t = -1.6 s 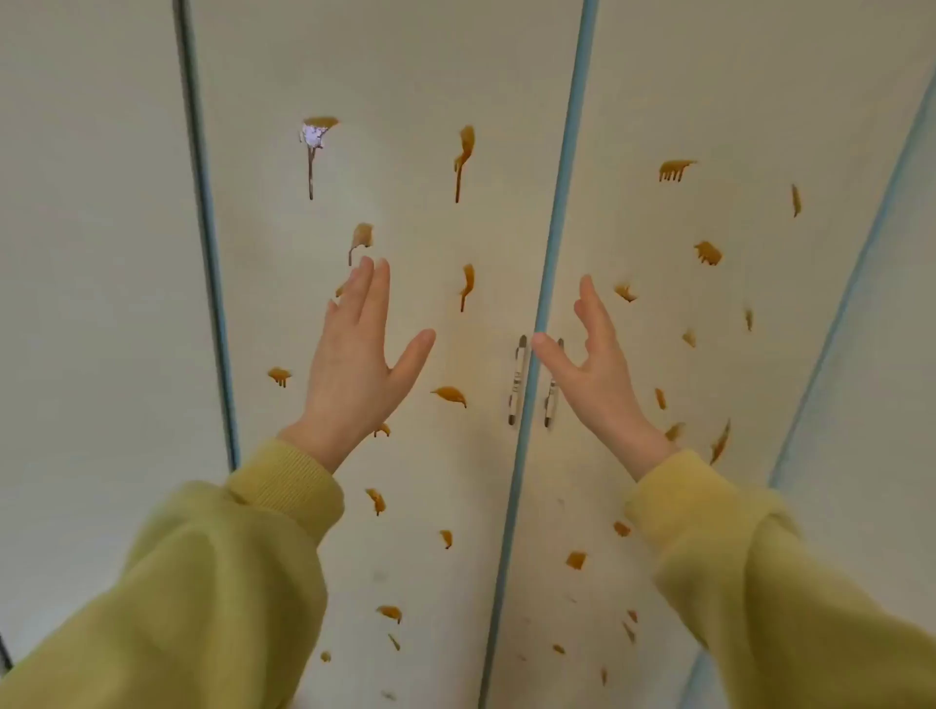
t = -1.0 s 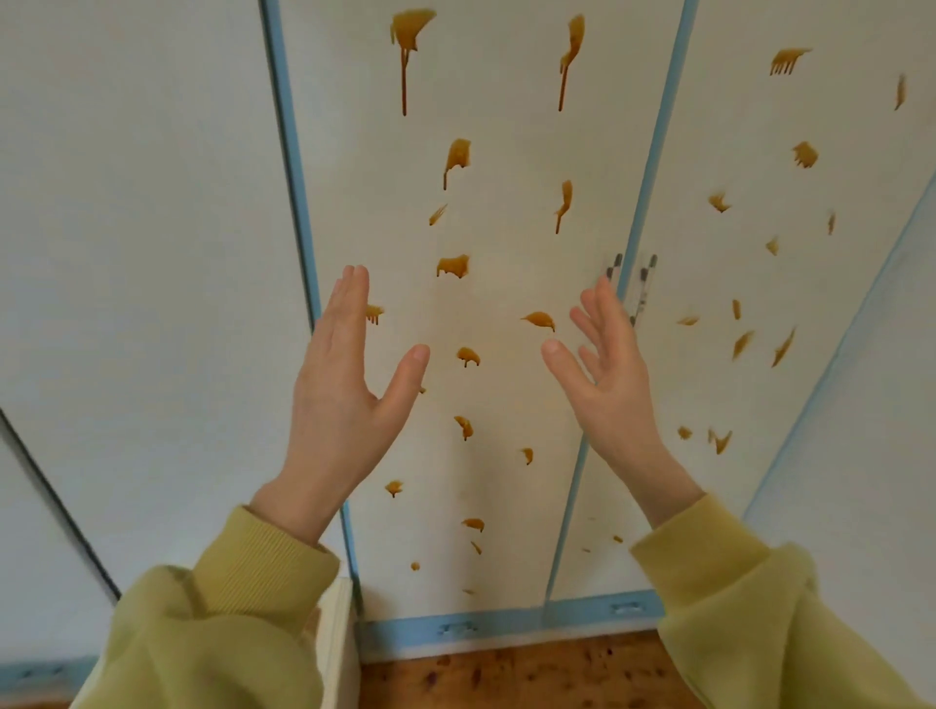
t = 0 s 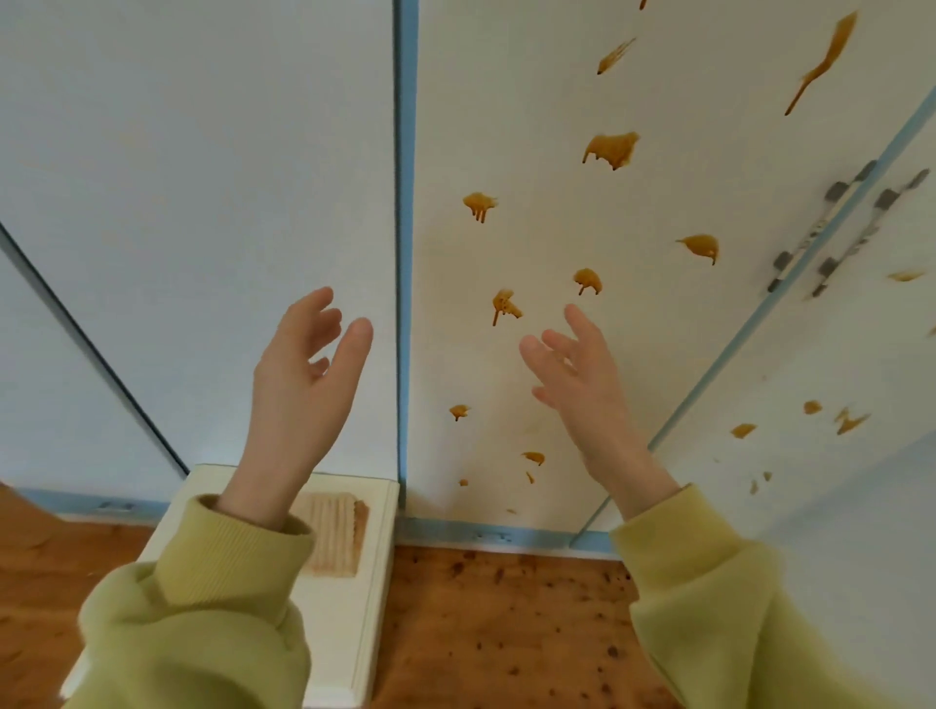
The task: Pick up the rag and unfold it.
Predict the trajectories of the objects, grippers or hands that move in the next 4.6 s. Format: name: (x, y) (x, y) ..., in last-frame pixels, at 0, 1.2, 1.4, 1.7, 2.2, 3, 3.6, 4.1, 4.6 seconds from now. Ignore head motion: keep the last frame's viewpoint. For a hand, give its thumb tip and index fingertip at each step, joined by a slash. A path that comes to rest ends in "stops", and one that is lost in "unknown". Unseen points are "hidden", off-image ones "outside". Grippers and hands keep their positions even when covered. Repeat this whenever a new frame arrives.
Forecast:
beige ribbed rag: (328, 534) (328, 534) (328, 534) (327, 538) (333, 524) (363, 388) (374, 336) (343, 342) (426, 258)
left hand: (361, 320)/(333, 278) (286, 529)/(266, 514) (287, 542)/(268, 534) (296, 536)/(276, 536) (302, 499)/(292, 502) (319, 300)/(321, 263) (318, 225)/(272, 208) (355, 133)/(347, 89) outside
right hand: (521, 334)/(565, 294) (351, 534)/(381, 523) (350, 547)/(378, 534) (344, 544)/(365, 537) (357, 525)/(356, 523) (309, 295)/(304, 299) (315, 189)/(346, 188) (300, 60)/(297, 51) (456, 152)/(474, 151)

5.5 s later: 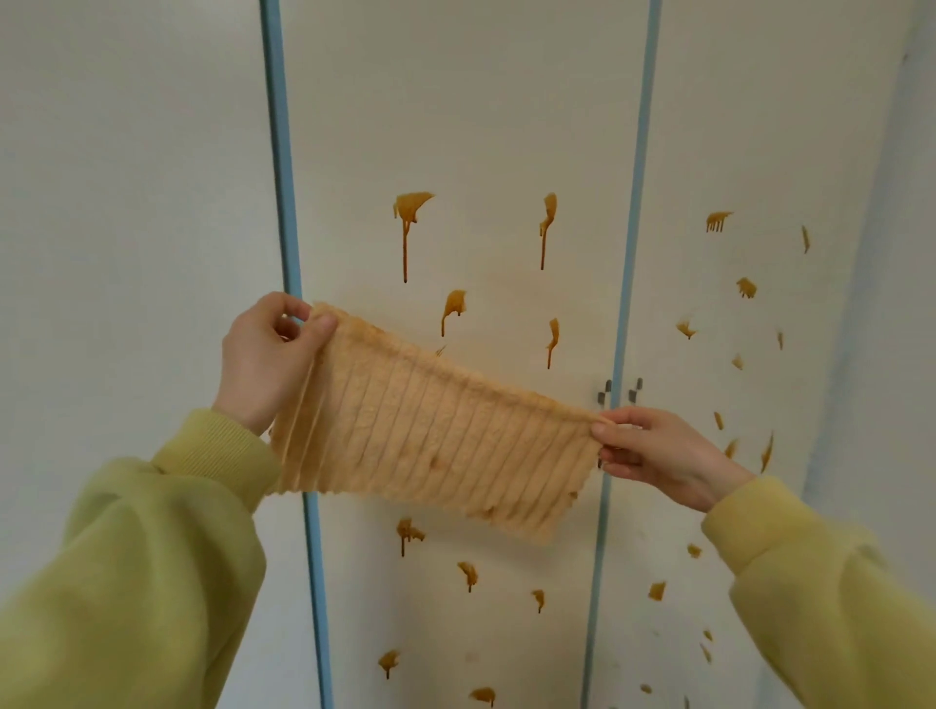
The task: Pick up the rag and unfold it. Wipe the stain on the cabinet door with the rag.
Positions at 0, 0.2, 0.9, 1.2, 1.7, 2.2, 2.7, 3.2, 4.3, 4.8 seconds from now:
beige ribbed rag: (434, 430) (446, 434) (449, 374) (447, 355) (468, 317) (479, 321) (489, 262) (481, 248) (458, 231) (400, 206)
left hand: (331, 310)/(316, 318) (340, 308)/(327, 316) (319, 300)/(316, 305) (335, 277)/(327, 282) (372, 241)/(369, 245) (380, 245)/(376, 253) (375, 176)/(379, 179) (453, 220)/(433, 192) (447, 209)/(428, 166) (395, 185)/(374, 135)
right hand: (586, 430)/(582, 426) (598, 421)/(590, 423) (584, 315)/(582, 309) (575, 300)/(576, 298) (583, 283)/(582, 280) (585, 287)/(585, 285) (597, 221)/(603, 217) (539, 225)/(551, 210) (476, 204)/(503, 161) (415, 178)/(423, 132)

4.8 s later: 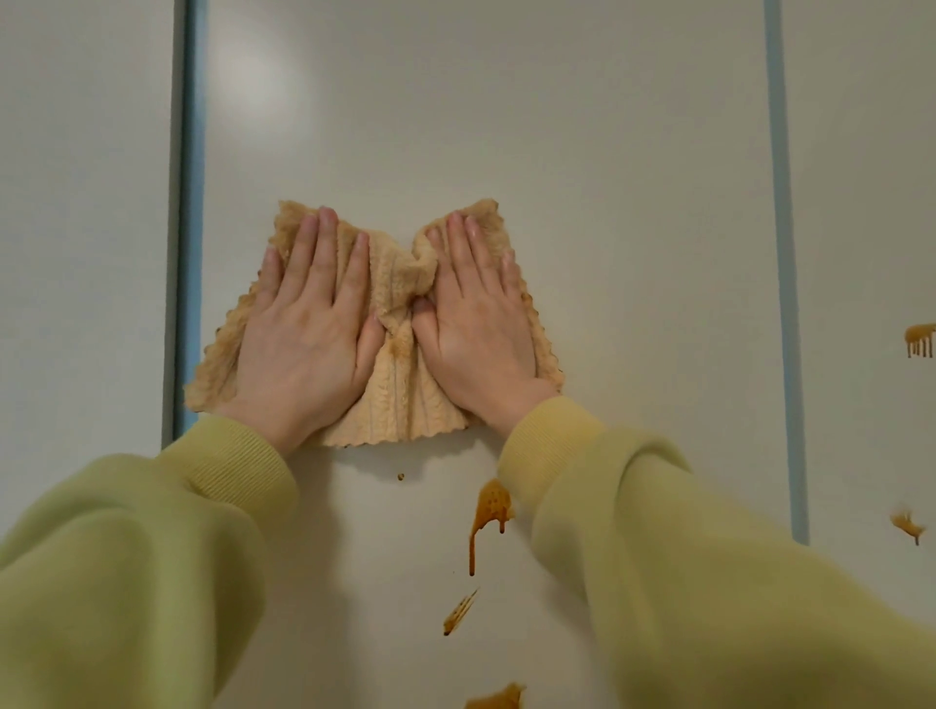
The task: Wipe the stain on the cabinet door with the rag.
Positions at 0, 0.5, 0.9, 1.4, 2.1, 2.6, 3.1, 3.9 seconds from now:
beige ribbed rag: (393, 336) (409, 401) (581, 449) (725, 444) (508, 553) (309, 566) (453, 650) (659, 418)
left hand: (382, 303)/(349, 224) (414, 378)/(384, 294) (572, 428)/(542, 355) (718, 427)/(684, 366) (509, 529)/(503, 446) (321, 537)/(303, 448) (455, 620)/(429, 529) (642, 404)/(628, 346)
right hand: (419, 290)/(434, 219) (419, 371)/(405, 305) (579, 420)/(573, 356) (737, 425)/(731, 364) (509, 530)/(523, 457) (316, 526)/(338, 464) (467, 605)/(467, 543) (685, 398)/(701, 344)

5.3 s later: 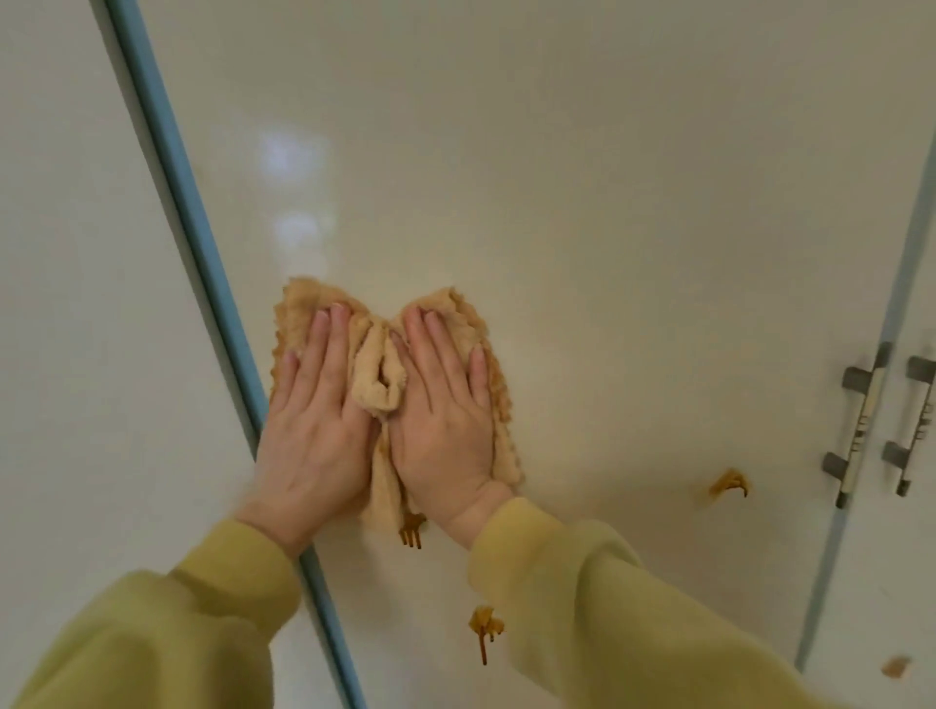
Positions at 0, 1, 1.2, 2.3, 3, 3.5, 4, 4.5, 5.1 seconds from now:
beige ribbed rag: (383, 409) (575, 445) (660, 448) (463, 517) (390, 564) (585, 560) (768, 525) (668, 548) (385, 613)
left hand: (391, 388)/(361, 304) (557, 430)/(532, 369) (642, 433)/(618, 379) (456, 506)/(444, 445) (396, 545)/(353, 496) (576, 546)/(527, 506) (740, 516)/(715, 469) (643, 539)/(643, 489) (387, 599)/(363, 551)
right hand: (388, 372)/(398, 317) (580, 411)/(564, 364) (663, 424)/(649, 376) (483, 499)/(470, 449) (409, 531)/(386, 489) (599, 533)/(559, 500) (767, 506)/(757, 467) (676, 541)/(664, 494) (403, 591)/(385, 546)

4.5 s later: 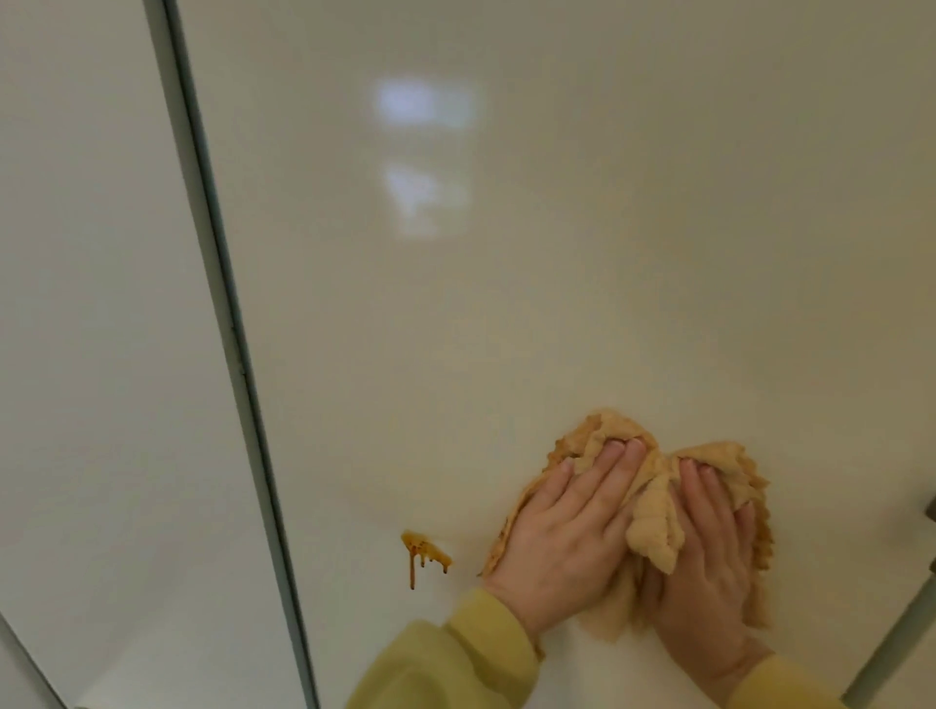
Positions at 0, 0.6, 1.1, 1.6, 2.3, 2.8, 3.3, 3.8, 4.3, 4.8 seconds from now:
beige ribbed rag: (648, 529) (313, 482) (325, 495) (475, 549) (615, 678) (619, 704) (482, 580) (397, 584) outside (662, 691)
left hand: (621, 510)/(642, 453) (323, 472)/(307, 413) (336, 477)/(304, 410) (474, 522)/(443, 466) (601, 679)/(608, 595) (616, 684)/(639, 634) (470, 581)/(473, 520) (373, 595)/(325, 531) (517, 697)/(495, 650) (648, 683)/(661, 630)
right hand: (660, 524)/(663, 463) (337, 468)/(336, 421) (352, 469)/(337, 427) (490, 532)/(462, 478) (628, 662)/(611, 615) (621, 700)/(650, 653) (482, 585)/(504, 528) (400, 596)/(393, 538) outside/(518, 666) (662, 692)/(688, 645)

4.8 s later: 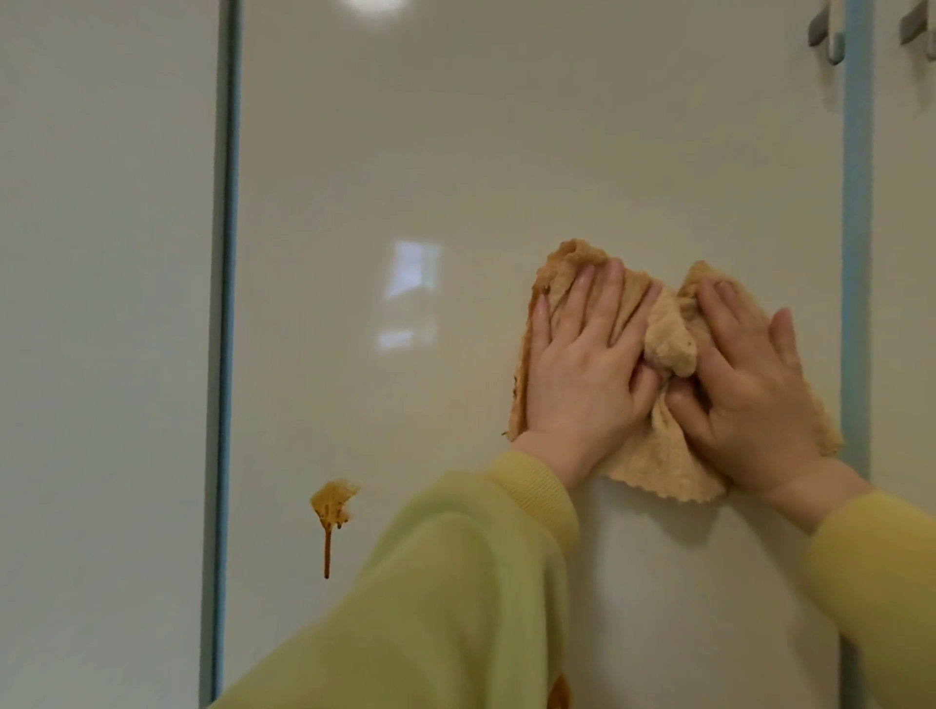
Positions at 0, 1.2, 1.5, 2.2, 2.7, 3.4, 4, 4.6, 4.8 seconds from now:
beige ribbed rag: (665, 380) (490, 476) (330, 487) (332, 560) (507, 696) outside outside (336, 707) outside
left hand: (645, 357)/(643, 288) (483, 451)/(472, 381) (328, 461)/(297, 406) (334, 535)/(292, 470) (496, 665)/(454, 590) outside/(690, 670) (466, 701)/(478, 637) (332, 684)/(317, 614) outside/(310, 696)
right hand: (665, 370)/(677, 309) (492, 464)/(501, 398) (338, 468)/(333, 423) (352, 542)/(342, 504) (511, 661)/(484, 617) outside/(691, 692) outside/(494, 656) (352, 688)/(347, 633) outside

